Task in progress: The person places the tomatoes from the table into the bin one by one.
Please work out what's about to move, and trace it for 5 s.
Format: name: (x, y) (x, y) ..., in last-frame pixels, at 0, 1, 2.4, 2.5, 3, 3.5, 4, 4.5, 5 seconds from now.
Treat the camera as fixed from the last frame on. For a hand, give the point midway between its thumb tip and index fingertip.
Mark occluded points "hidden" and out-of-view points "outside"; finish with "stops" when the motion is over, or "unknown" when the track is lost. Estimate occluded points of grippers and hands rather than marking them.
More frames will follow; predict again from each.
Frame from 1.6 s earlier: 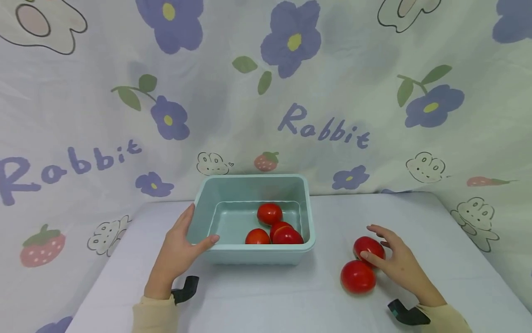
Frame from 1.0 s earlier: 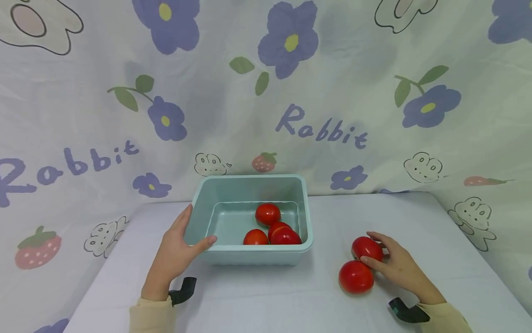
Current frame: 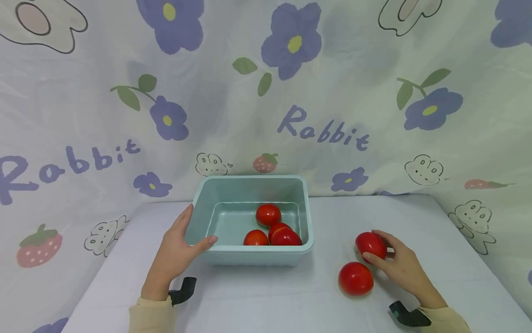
red tomato with yellow-green top: (371, 247) (366, 244) (347, 226) (345, 225) (334, 216) (319, 210) (306, 206) (297, 204) (289, 214)
right hand: (361, 244) (357, 242) (337, 226) (336, 224) (324, 216) (309, 209) (296, 205) (290, 205) (286, 207)

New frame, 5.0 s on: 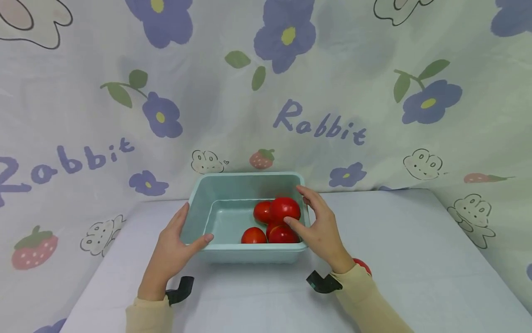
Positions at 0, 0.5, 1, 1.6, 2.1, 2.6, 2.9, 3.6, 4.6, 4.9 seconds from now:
red tomato: (362, 266) (362, 266) (362, 266) (362, 266) (362, 266) (362, 266) (362, 266) (334, 297) (324, 281) (318, 274)
right hand: (282, 204) (287, 205) (299, 203) (320, 217) (332, 239) (342, 260) (349, 270) (349, 287) (345, 269) (343, 261)

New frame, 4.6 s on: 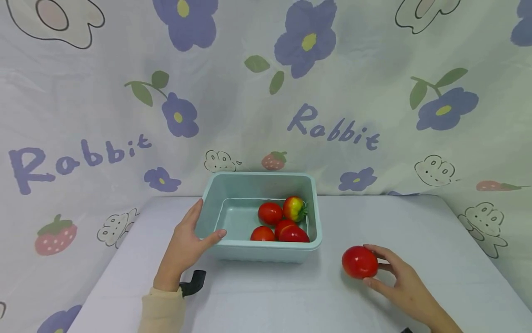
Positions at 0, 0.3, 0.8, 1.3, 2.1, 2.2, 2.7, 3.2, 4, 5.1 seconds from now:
red tomato: (360, 263) (358, 254) (356, 240) (348, 229) (334, 222) (331, 221) (322, 214) (314, 207) (304, 201) (298, 211)
right hand: (356, 265) (355, 257) (353, 243) (346, 232) (333, 225) (329, 224) (318, 217) (309, 211) (297, 204) (291, 205)

